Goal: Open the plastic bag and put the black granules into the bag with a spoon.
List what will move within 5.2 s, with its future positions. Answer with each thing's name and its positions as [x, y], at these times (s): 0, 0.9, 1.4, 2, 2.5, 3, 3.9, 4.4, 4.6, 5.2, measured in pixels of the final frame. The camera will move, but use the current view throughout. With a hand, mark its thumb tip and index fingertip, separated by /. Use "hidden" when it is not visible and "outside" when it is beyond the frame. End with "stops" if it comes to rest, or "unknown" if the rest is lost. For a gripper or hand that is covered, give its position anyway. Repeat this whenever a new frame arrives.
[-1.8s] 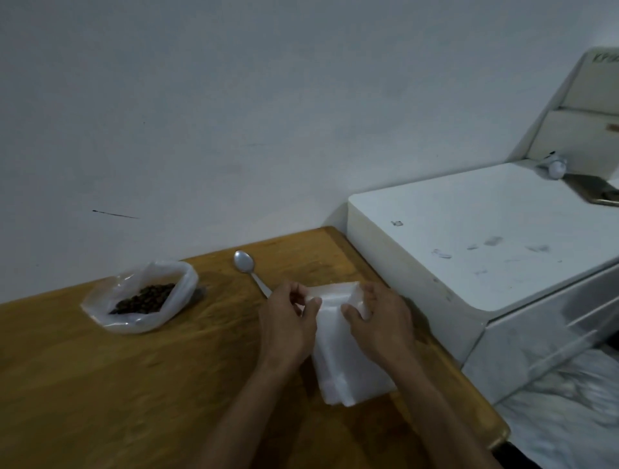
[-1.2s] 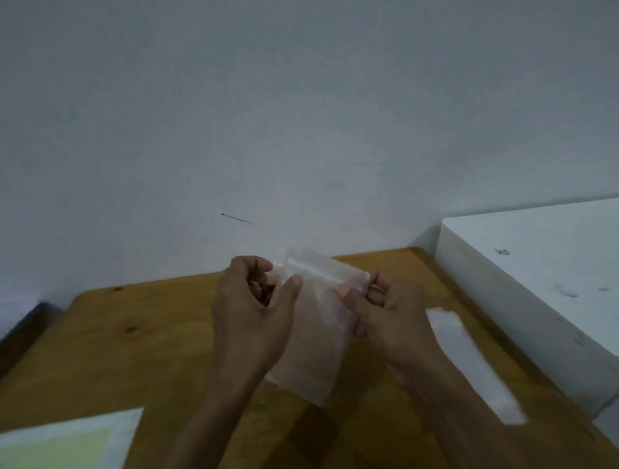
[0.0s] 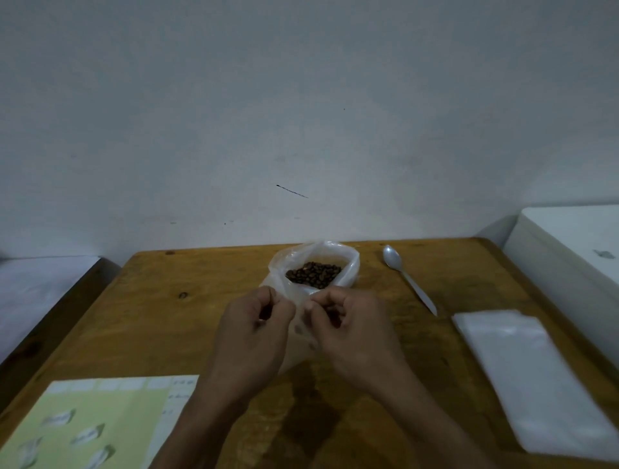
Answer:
clear zip plastic bag: [298, 334] [290, 332] [281, 330] [274, 330] [275, 318] [273, 298] [283, 301] [281, 301] stops
metal spoon: [406, 277] [406, 277] [406, 277] [406, 277] [402, 277] [361, 236] [362, 275] [365, 271] [366, 267] [361, 263]
left hand: [287, 298]/[284, 323] [280, 315]/[256, 349] [315, 408]/[288, 270] [305, 366]/[279, 287] [308, 350]/[275, 277] [307, 318]/[268, 263] [315, 323]/[279, 266] [311, 321]/[277, 270] [313, 320]/[277, 268] [309, 318]/[269, 269]
right hand: [307, 303]/[299, 312] [304, 314]/[301, 301] [289, 315]/[287, 314] [346, 286]/[343, 289] [408, 278]/[411, 283] [375, 234]/[377, 233] [375, 260]/[364, 270] [390, 262]/[380, 268] [390, 254]/[379, 259] [381, 249]/[367, 258]

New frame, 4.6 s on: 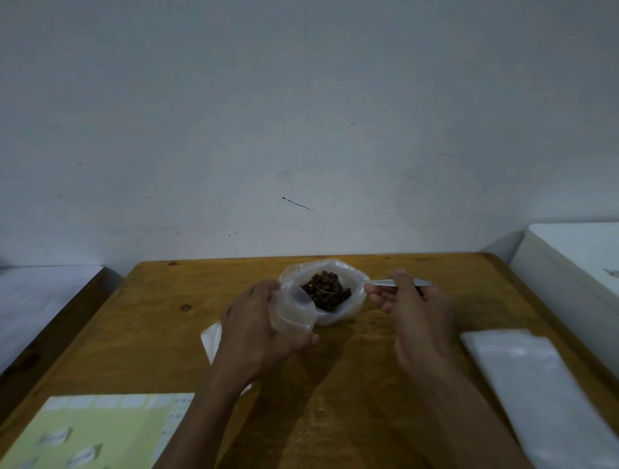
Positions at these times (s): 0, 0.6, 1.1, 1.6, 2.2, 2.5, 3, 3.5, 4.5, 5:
clear zip plastic bag: [286, 315] [283, 315] [283, 319] [296, 319] [280, 320] [279, 322] [293, 321] [287, 317] [281, 317] [286, 352]
metal spoon: [372, 283] [369, 280] [368, 293] [370, 303] [362, 298] [356, 303] [366, 299] [372, 288] [363, 306] [363, 306]
left hand: [318, 338]/[282, 283] [315, 336]/[274, 284] [311, 342]/[277, 286] [327, 340]/[288, 283] [311, 343]/[269, 285] [307, 345]/[269, 288] [325, 345]/[283, 284] [322, 336]/[275, 278] [245, 275]/[262, 262] [250, 292]/[261, 290]
right hand: [398, 271]/[386, 276] [390, 267]/[375, 275] [389, 284]/[382, 286] [399, 290]/[384, 293] [373, 287]/[362, 289] [375, 293]/[366, 291] [397, 286]/[380, 292] [401, 278]/[384, 282] [309, 289]/[293, 285] [309, 279]/[297, 296]

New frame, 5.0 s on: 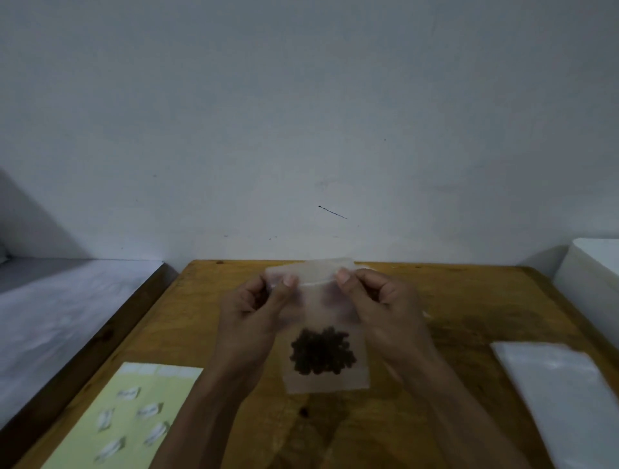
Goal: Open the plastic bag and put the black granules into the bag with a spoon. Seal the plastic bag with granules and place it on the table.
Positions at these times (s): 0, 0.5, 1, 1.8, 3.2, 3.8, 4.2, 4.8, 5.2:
clear zip plastic bag: [319, 329] [316, 371] [242, 468] [264, 444] [275, 413] stops
clear zip plastic bag: [563, 406] [563, 406] [563, 406] [563, 406] [567, 418] [602, 407] [388, 360] [281, 302] [294, 297]
left hand: [291, 278]/[299, 280] [298, 308]/[298, 317] [238, 380]/[238, 397] [267, 370]/[249, 374] [555, 383]/[509, 343] [584, 331]/[552, 321] [395, 299]/[383, 311] [284, 265]/[286, 286] [300, 263]/[303, 289]
right hand: [340, 271]/[329, 286] [314, 310]/[313, 312] [268, 389]/[264, 386] [286, 380]/[297, 377] [581, 374]/[606, 353] outside [430, 294]/[416, 312] [292, 286]/[288, 283] [303, 278]/[292, 273]

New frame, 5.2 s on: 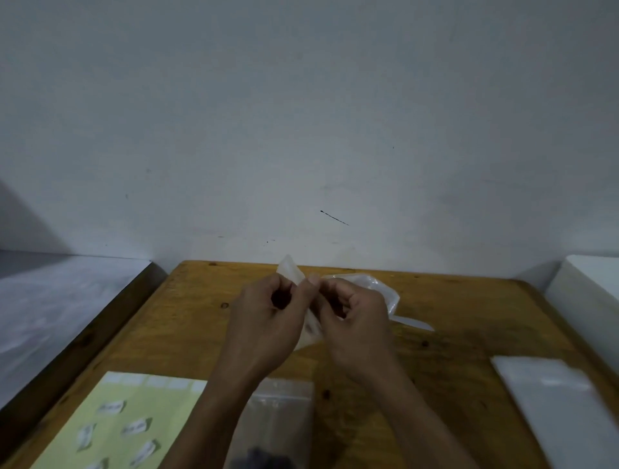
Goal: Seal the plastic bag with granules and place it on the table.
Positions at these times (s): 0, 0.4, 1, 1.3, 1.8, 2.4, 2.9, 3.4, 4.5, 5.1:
clear zip plastic bag: [304, 309] [320, 313] [326, 322] [326, 328] [308, 324] [312, 323] [319, 315] [328, 311] [319, 314] [323, 316]
metal spoon: [395, 318] [395, 318] [395, 318] [395, 318] [395, 318] [395, 302] [399, 305] [367, 290] [394, 308] [365, 294]
left hand: [312, 273]/[312, 301] [319, 287]/[314, 311] [358, 376]/[318, 256] [349, 370]/[328, 271] [331, 356]/[311, 280] [338, 347]/[309, 282] [347, 340]/[315, 278] [355, 327]/[323, 266] [349, 332]/[316, 276] [350, 326]/[316, 272]
right hand: [313, 289]/[301, 283] [324, 294]/[316, 287] [335, 301]/[335, 294] [337, 313]/[329, 307] [404, 307]/[416, 290] [406, 296]/[396, 297] [429, 294]/[415, 302] [381, 272]/[369, 282] [423, 297]/[407, 306] [382, 281]/[372, 282]

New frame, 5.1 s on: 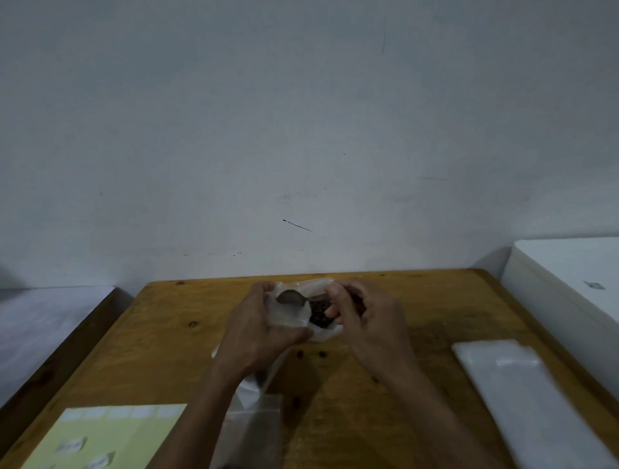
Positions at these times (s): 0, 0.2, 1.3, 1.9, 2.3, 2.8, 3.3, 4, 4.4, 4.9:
clear zip plastic bag: [280, 324] [274, 324] [279, 325] [266, 329] [260, 329] [279, 355] [262, 349] [297, 360] [304, 356] outside
metal spoon: [319, 298] [351, 284] [342, 288] [352, 311] [355, 318] [359, 328] stops
left hand: [313, 331]/[278, 281] [308, 331]/[273, 280] [311, 336]/[278, 286] [302, 326]/[261, 280] [287, 312]/[243, 270] [256, 277]/[250, 283] [227, 265]/[231, 275] [285, 306]/[292, 311] [276, 300]/[285, 313] [305, 398]/[292, 401]
right hand: [335, 284]/[327, 285] [370, 274]/[359, 277] [375, 269]/[359, 279] [366, 295]/[359, 310] [312, 320]/[313, 289] [306, 298]/[291, 292] [271, 325]/[269, 310] [302, 305]/[301, 305] [325, 299]/[323, 313] [346, 394]/[348, 379]

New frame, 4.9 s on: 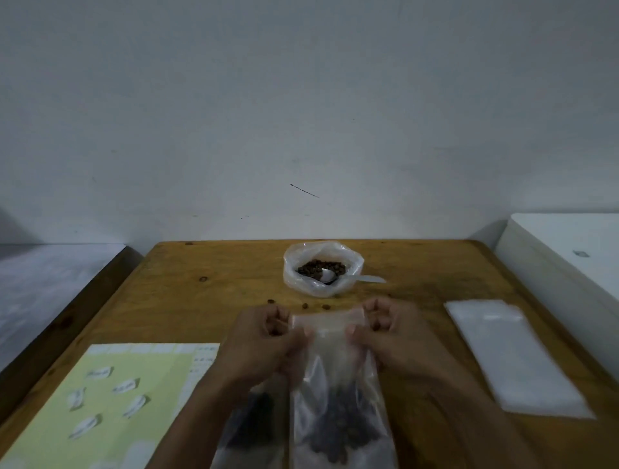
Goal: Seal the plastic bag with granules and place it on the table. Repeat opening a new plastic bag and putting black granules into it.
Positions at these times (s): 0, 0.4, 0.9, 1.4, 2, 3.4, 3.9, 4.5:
clear zip plastic bag: [337, 392] [332, 420] [330, 399] [330, 413] [329, 364] stops
clear zip plastic bag: [513, 358] [513, 358] [513, 358] [513, 358] [494, 351] [284, 260] [281, 265] [295, 268]
left hand: [312, 335]/[300, 337] [313, 363]/[292, 356] [315, 345]/[296, 349] [313, 352]/[304, 346] [473, 326]/[459, 330] [291, 212]/[282, 248] [282, 227]/[282, 251] [302, 242]/[298, 262]
right hand: [348, 333]/[350, 321] [341, 364]/[346, 357] [339, 344]/[347, 329] [341, 354]/[352, 335] [500, 326]/[531, 312] [302, 237]/[303, 237] [291, 238]/[283, 235] [302, 246]/[297, 241]

